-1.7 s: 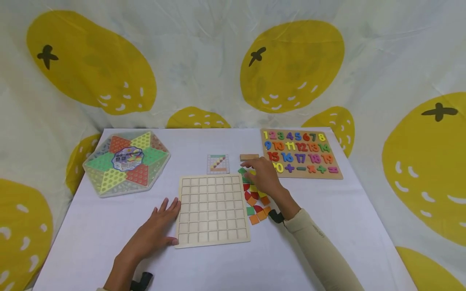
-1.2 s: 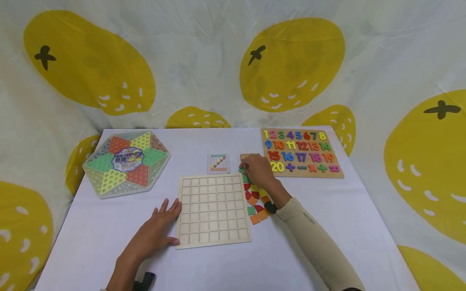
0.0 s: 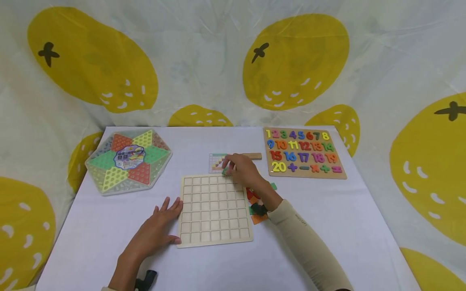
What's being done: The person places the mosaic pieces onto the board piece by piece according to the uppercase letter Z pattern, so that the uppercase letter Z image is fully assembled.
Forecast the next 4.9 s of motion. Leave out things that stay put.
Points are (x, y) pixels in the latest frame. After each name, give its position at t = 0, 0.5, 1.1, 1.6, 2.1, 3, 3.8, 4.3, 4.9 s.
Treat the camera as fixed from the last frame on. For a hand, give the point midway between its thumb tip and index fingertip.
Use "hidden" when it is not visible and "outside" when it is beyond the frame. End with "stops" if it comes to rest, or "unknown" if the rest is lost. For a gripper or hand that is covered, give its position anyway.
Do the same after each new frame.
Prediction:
green square mosaic tile: (225, 171) (199, 181) stops
green square mosaic tile: (248, 179) (248, 179) (248, 179) (248, 179) (248, 178) (233, 179) (207, 181) stops
right hand: (228, 171) (206, 179) (202, 179) (232, 174) (251, 180) (238, 178) (214, 180) (210, 180) (223, 180)

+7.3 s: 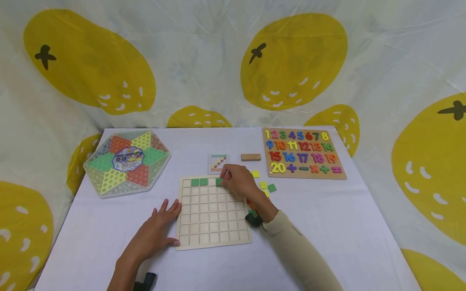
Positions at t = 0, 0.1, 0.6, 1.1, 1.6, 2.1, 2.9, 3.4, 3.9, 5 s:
green square mosaic tile: (252, 213) (252, 213) (252, 213) (252, 213) (252, 213) (252, 213) (253, 215) (240, 198) (224, 184) (221, 181)
right hand: (225, 181) (223, 181) (218, 180) (221, 181) (245, 183) (256, 208) (256, 215) (245, 196) (230, 182) (229, 181)

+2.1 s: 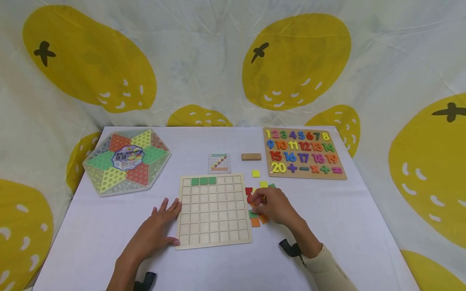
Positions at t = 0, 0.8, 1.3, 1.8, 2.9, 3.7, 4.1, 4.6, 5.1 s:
green square mosaic tile: (253, 214) (253, 215) (240, 198) (224, 184) (221, 181) stops
green square mosaic tile: (272, 186) (272, 186) (272, 186) (272, 186) (272, 186) (272, 188) (273, 188) (271, 187) (249, 184)
right hand: (256, 208) (256, 215) (246, 197) (231, 182) (229, 180) (271, 184) (277, 189) (274, 187) (256, 183)

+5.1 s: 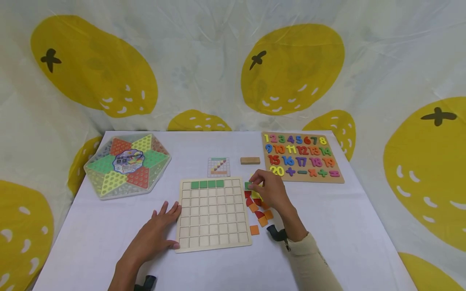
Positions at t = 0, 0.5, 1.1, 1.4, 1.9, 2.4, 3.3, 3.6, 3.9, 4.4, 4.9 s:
green square mosaic tile: (248, 186) (229, 184) stops
red quarter-circle mosaic tile: (248, 194) (248, 194) (248, 194) (248, 194) (248, 194) (248, 194) (230, 190) stops
right hand: (254, 185) (235, 182) (233, 182) (233, 182) (244, 183) (252, 195) (234, 190) (233, 190) (232, 190) (252, 179) (258, 179)

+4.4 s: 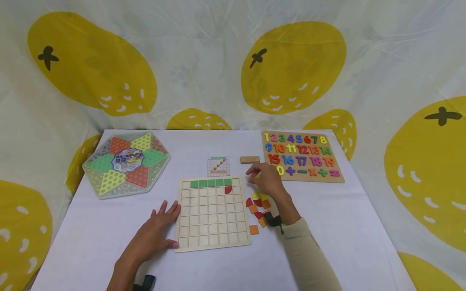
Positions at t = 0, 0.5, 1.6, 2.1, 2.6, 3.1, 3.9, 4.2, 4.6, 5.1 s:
yellow square mosaic tile: (255, 176) (255, 177) (229, 187) (221, 190) stops
red quarter-circle mosaic tile: (249, 202) (249, 202) (249, 202) (249, 202) (249, 202) (249, 202) (250, 202) (249, 201) (238, 199) (223, 200)
right hand: (252, 178) (258, 179) (234, 186) (226, 189) (227, 190) (246, 188) (253, 206) (252, 203) (241, 198) (226, 200)

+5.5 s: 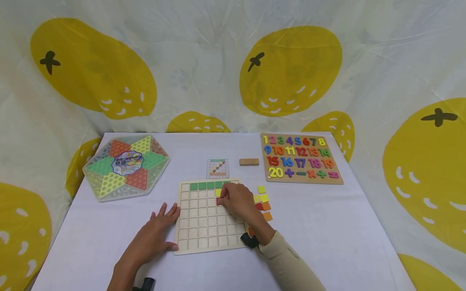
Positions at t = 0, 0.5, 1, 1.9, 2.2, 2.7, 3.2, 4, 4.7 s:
yellow square mosaic tile: hidden hidden (255, 198) (249, 199) (235, 201) (217, 201) (211, 202) stops
right hand: (223, 201) (227, 199) (253, 196) (251, 197) (239, 199) (223, 200) (216, 202) (247, 196) (260, 214)

